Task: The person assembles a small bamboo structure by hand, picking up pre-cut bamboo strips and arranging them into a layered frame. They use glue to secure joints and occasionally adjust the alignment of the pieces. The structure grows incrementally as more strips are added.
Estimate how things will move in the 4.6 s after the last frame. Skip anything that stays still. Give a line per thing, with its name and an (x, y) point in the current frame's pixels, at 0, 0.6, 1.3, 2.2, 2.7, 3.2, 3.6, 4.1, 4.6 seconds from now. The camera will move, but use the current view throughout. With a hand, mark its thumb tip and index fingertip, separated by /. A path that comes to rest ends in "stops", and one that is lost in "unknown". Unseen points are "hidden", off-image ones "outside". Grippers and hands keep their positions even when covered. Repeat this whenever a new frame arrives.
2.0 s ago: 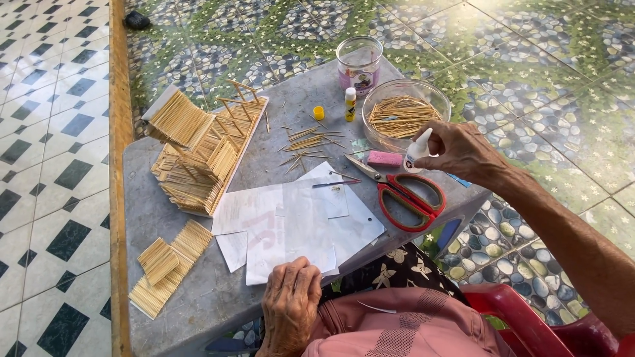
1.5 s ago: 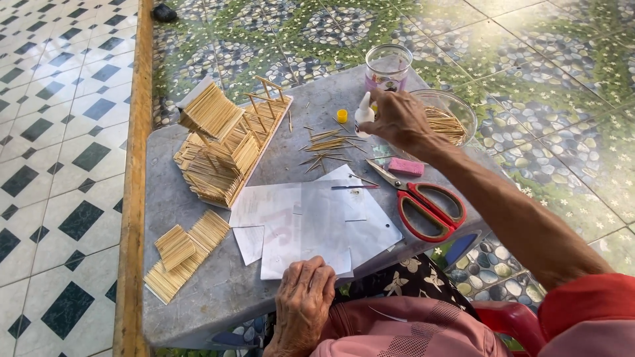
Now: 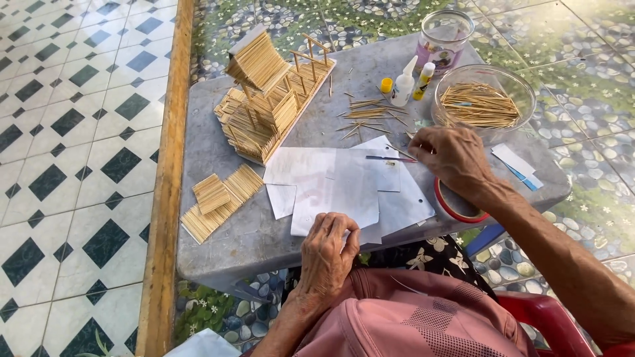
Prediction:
cut white paper sheets: (339, 191) (343, 193) (348, 194) (360, 191) stops
thin metal craft blade: (386, 159) (388, 145) (385, 139) (389, 142) stops
left hand: (351, 227)/(352, 232) (365, 218)/(365, 221) (367, 214)/(367, 217) (287, 171)/(298, 163) (289, 170)/(296, 166) (286, 178)/(291, 169) (212, 222)/(202, 211) (203, 192)/(192, 172) (214, 199)/(199, 179)
right hand: (414, 148)/(415, 151) (406, 152)/(414, 156) (404, 145)/(406, 148) (397, 228)/(397, 215) (400, 231)/(398, 218) (398, 232)/(396, 218) (398, 235)/(395, 219) (400, 232)/(398, 215) (401, 230)/(400, 216)

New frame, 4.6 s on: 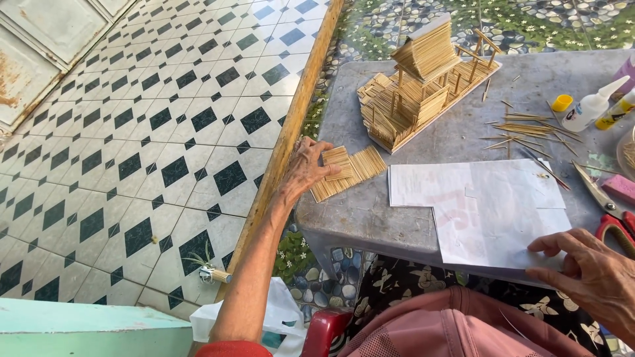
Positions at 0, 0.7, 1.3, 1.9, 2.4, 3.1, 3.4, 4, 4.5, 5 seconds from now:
small square bamboo panel: (336, 163) (416, 196) stops
long rectangular bamboo panel: (346, 175) (346, 175) (348, 174) (346, 177) (339, 187) (431, 244) (439, 220) (448, 221) stops
left hand: (338, 169)/(330, 148) (409, 183)/(412, 171) (346, 185)/(332, 162) (341, 178)/(335, 164) (337, 188)/(330, 175) (430, 242)/(425, 227) (417, 203)/(412, 190) (409, 156)/(373, 119) (399, 155)/(372, 118) (392, 149)/(369, 119)
right hand: (531, 267)/(533, 252) (532, 271)/(533, 253) (533, 271)/(535, 255) (533, 273)/(533, 254) (539, 271)/(537, 256) (490, 229)/(486, 233) (494, 202)/(492, 190) (525, 86)/(524, 63) (516, 80)/(507, 60) (518, 78)/(500, 66)

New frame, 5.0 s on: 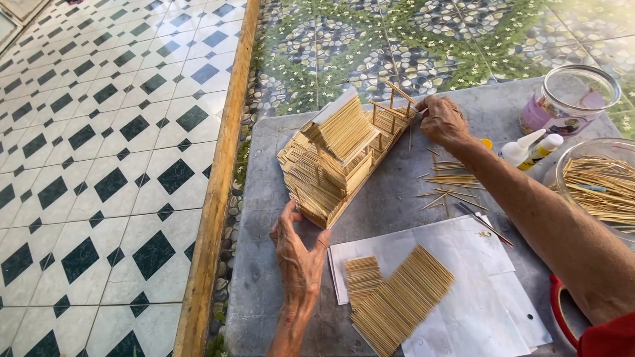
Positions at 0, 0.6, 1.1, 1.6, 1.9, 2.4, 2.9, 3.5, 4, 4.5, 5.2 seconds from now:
long rectangular bamboo panel: (403, 299) (403, 299) (403, 299) (403, 299) (403, 299) (399, 298) (400, 297) (396, 293) (394, 291) (435, 220) (403, 149)
bamboo stick house model: (339, 159) (341, 168) (342, 174) (342, 176) (338, 176) (338, 172) stops
left hand: (326, 233)/(293, 204) (291, 241)/(266, 208) (284, 241)/(261, 207) (282, 240)/(261, 206) (279, 237)/(260, 206) (280, 235)/(260, 204) (281, 234)/(260, 205) (277, 237)/(261, 209) (279, 236)/(263, 207) (281, 236)/(266, 209) (284, 234)/(271, 212)
right hand: (436, 123)/(416, 110) (438, 151)/(434, 146) (450, 170)/(443, 171) (450, 177)/(445, 175) (435, 233)/(425, 223) (420, 286)/(423, 242) (424, 272)/(429, 264) (428, 277)/(426, 263) (411, 291)/(413, 270) (471, 226)/(469, 220) (423, 160)/(430, 165)

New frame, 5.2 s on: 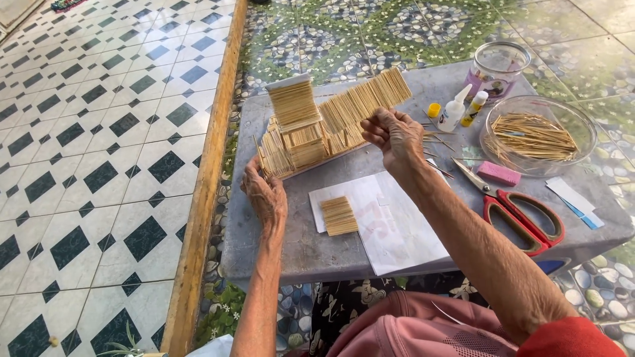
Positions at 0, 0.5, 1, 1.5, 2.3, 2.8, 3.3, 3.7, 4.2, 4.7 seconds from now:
long rectangular bamboo panel: (365, 100) (359, 111) stops
right hand: (380, 107)/(386, 113) (373, 116)/(378, 121) (368, 118)/(372, 125) (370, 121)/(373, 127) (367, 122)/(374, 129) (366, 124)/(376, 128) (378, 135)/(381, 138) (366, 140)/(366, 137) (363, 139)/(360, 126) (363, 139)/(359, 126)

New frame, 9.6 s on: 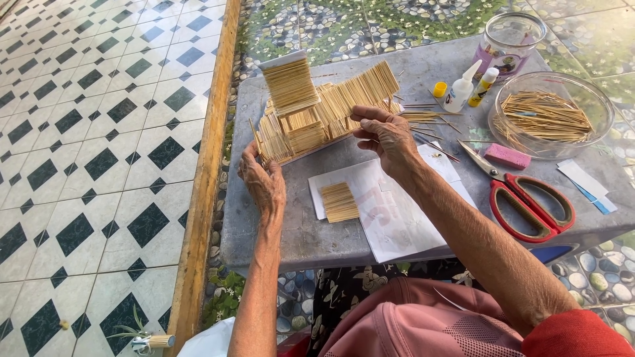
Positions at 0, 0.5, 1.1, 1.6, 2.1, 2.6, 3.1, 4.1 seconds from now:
small square bamboo panel: (338, 202) (338, 202) (338, 202) (338, 202) (338, 202) (340, 203) (338, 208) (233, 138)
left hand: (274, 164)/(258, 146) (273, 164)/(258, 146) (272, 164)/(257, 146) (272, 165)/(254, 147) (285, 164)/(249, 146) (274, 171)/(230, 155) (320, 210)/(312, 202) (217, 143)/(216, 154)
right hand: (362, 121)/(357, 107) (362, 123)/(358, 109) (361, 123)/(356, 109) (381, 163)/(371, 151) (351, 209)/(347, 190) (333, 200)/(333, 183) (328, 198)/(315, 164) (355, 181)/(347, 171)

